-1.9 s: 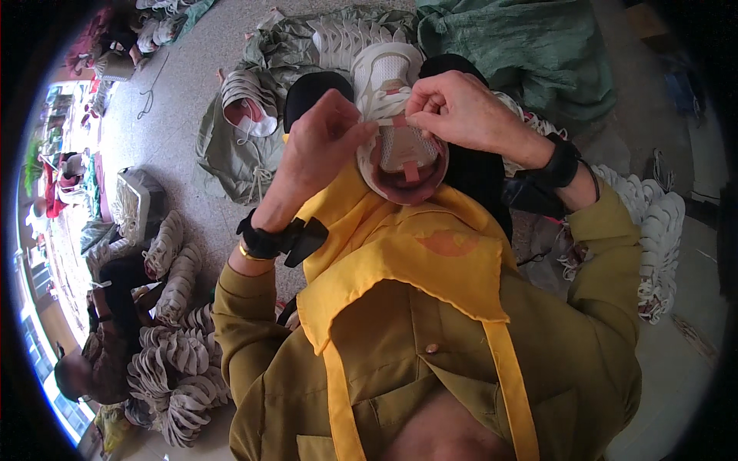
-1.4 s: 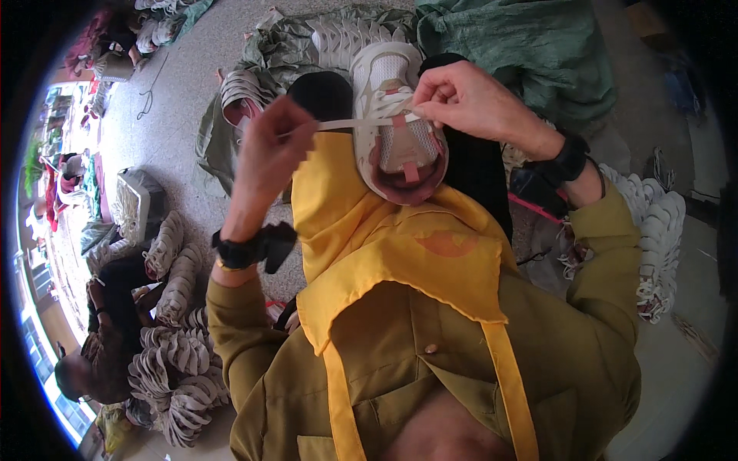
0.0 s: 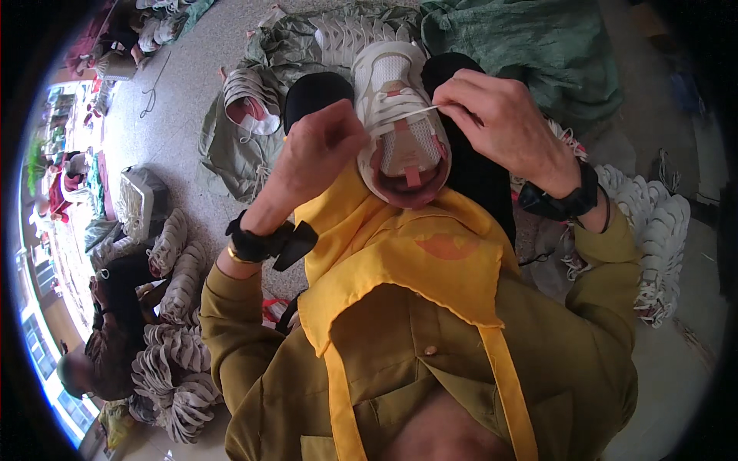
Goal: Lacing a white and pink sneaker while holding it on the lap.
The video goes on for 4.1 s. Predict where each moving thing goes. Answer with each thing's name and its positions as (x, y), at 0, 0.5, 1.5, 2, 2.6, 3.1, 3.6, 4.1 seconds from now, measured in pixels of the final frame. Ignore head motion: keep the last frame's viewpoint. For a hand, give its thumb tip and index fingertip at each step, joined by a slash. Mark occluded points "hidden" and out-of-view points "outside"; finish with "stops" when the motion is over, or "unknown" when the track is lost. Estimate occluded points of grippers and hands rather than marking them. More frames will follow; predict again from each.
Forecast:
white shoelace: (398, 115) (427, 115) (364, 130) (320, 124) (302, 122) stops
left hand: (359, 143)/(351, 138) (420, 132)/(419, 113) (264, 102)/(257, 117) (381, 144)/(388, 132) (375, 134)/(368, 132) (380, 133)/(373, 128) (386, 131)/(381, 126) (391, 121)/(389, 119)
right hand: (449, 105)/(448, 98) (459, 118)/(454, 104) (456, 146)/(457, 147) (413, 147)/(413, 141) (421, 176)/(416, 165) (429, 179)/(423, 163) (429, 178)/(423, 165) (428, 171)/(425, 163)

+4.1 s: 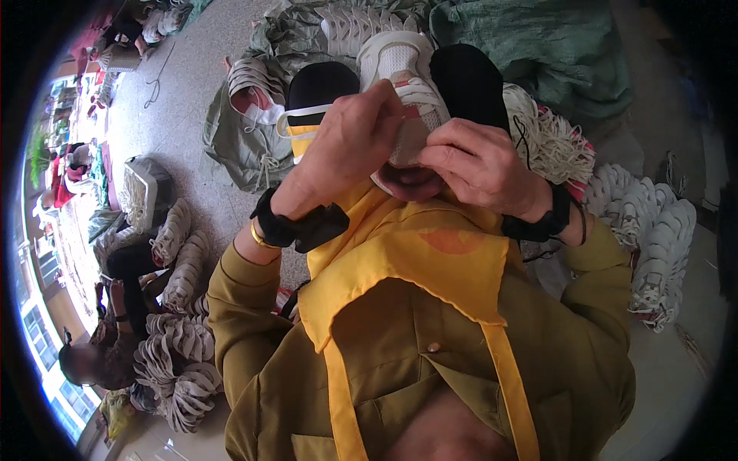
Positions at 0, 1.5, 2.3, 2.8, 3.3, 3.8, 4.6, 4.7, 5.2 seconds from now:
white shoelace: (309, 111) (418, 110) (434, 106) (412, 110) stops
left hand: (397, 112)/(394, 110) (376, 108)/(365, 106) (378, 114)/(372, 97) (357, 134)/(354, 132) (329, 131)/(324, 130) (238, 166)/(230, 168) (181, 178)/(176, 181) (180, 172)/(176, 174) (188, 130)/(185, 132)
right hand: (434, 164)/(430, 156) (493, 96)/(494, 96) (644, 106)/(633, 92) (476, 124)/(470, 104) (502, 112)/(500, 104) (586, 121)/(583, 117) (601, 113)/(599, 113) (589, 111)/(589, 116) (584, 62)/(573, 60)

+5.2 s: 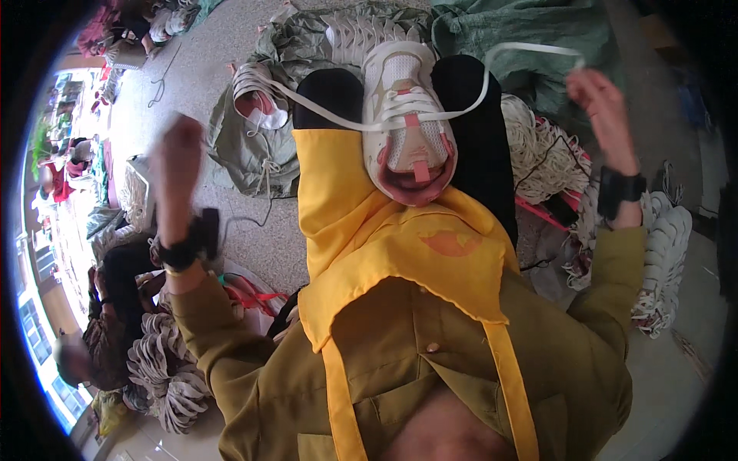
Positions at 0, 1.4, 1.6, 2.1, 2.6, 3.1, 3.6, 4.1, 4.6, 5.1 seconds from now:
white shoelace: (409, 119) (411, 120) (410, 118) (410, 118) (411, 118) (412, 117) (412, 117) (405, 115) (403, 102) (421, 124)
left hand: (194, 128)/(191, 130) (362, 132)/(353, 130) (367, 125)/(357, 127) (380, 130)/(369, 128) (376, 131)/(354, 131) (375, 132)/(370, 129) (391, 153)/(376, 135) (383, 146)/(378, 134) (378, 143)/(375, 131) (388, 144)/(383, 137)
right hand: (581, 73)/(570, 71) (451, 119)/(457, 115) (455, 122)/(458, 116) (452, 121)/(456, 115) (456, 125)/(478, 119) (456, 132)/(456, 115) (455, 140)/(450, 126) (422, 153)/(426, 146) (405, 137)/(407, 129) (505, 123)/(506, 134)

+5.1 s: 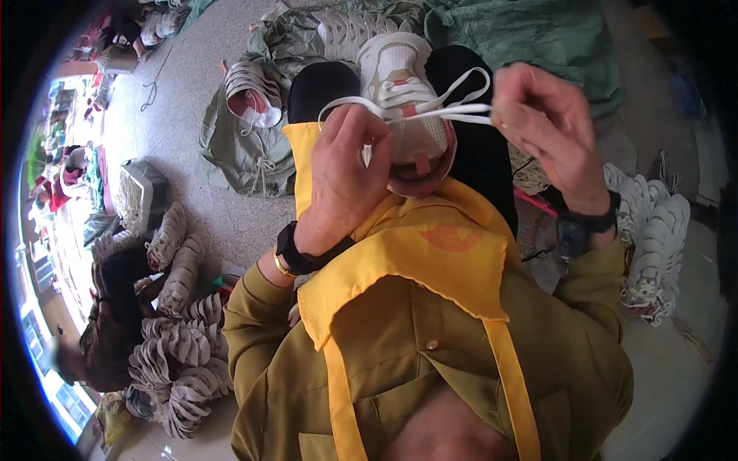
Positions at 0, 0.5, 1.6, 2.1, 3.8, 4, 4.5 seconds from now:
white shoelace: (417, 113) (425, 100) (413, 125) stops
left hand: (384, 136)/(378, 128) (434, 142)/(430, 126) (351, 128)/(344, 121) (352, 120)/(353, 123) (373, 157)/(351, 148) (380, 174)/(366, 169) (385, 180)/(369, 173)
right hand: (503, 108)/(504, 120) (466, 93)/(463, 106) (552, 126)/(553, 143) (555, 116)/(552, 129) (456, 97)/(449, 95) (477, 91)/(468, 86) (478, 77)/(467, 77)

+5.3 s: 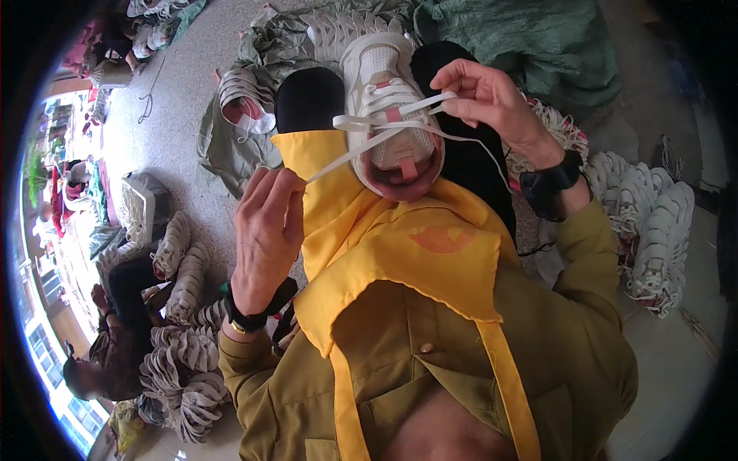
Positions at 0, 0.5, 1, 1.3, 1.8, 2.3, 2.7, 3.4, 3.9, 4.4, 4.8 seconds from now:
white shoelace: (398, 122) (397, 122) (397, 123) (398, 122) (397, 120) (398, 109) (387, 108) (387, 110) (386, 113) (392, 114) (405, 110)
left hand: (294, 188)/(296, 187) (296, 177)/(293, 178) (277, 183)/(272, 184) (274, 197)/(268, 197) (277, 199)/(270, 198) (344, 181)/(334, 184) (339, 142)/(335, 135) (346, 161)/(337, 158) (344, 142)/(333, 143) (351, 142)/(346, 133) (366, 139)/(371, 131)
right hand: (444, 100)/(436, 88) (461, 139)/(461, 129) (521, 132)/(516, 124) (537, 136)/(532, 130) (518, 141)/(519, 147) (464, 139)/(453, 136) (449, 111)/(441, 104) (445, 116)/(445, 110) (442, 119)/(443, 109) (453, 123)/(454, 111) (451, 128)/(453, 120)

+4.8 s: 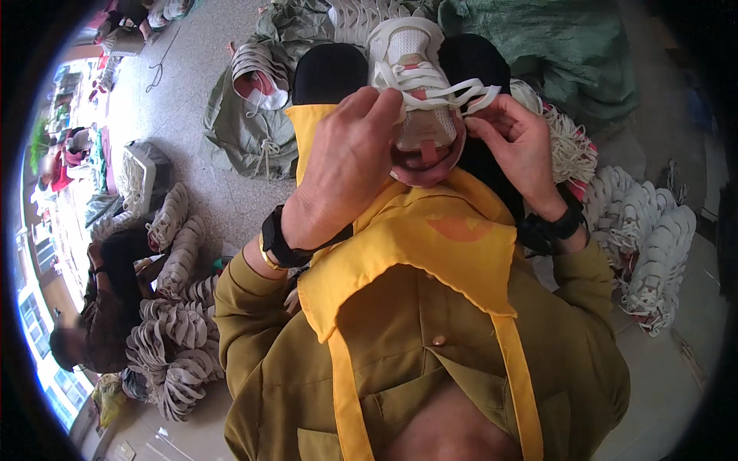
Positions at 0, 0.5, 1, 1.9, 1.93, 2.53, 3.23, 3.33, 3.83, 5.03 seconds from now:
white shoelace: (429, 96) (427, 96) (419, 95) (416, 93) (415, 93) (410, 87) (421, 100) (421, 98) (417, 107) (419, 107)
left hand: (387, 119)/(394, 112) (387, 116)/(379, 109) (381, 122)/(373, 119) (386, 128)/(372, 124) (385, 129)/(371, 125) (381, 126)/(362, 113) (390, 125)/(369, 106) (394, 122)/(371, 104) (369, 125)/(362, 116) (372, 115)/(357, 114)
right hand: (472, 120)/(474, 112) (469, 123)/(477, 118) (465, 129)/(470, 111) (429, 161)/(431, 155) (417, 174)/(420, 169) (399, 125)/(402, 120) (463, 182)/(470, 181) (463, 183)/(470, 182) (462, 176)/(462, 175) (490, 168)/(492, 174)

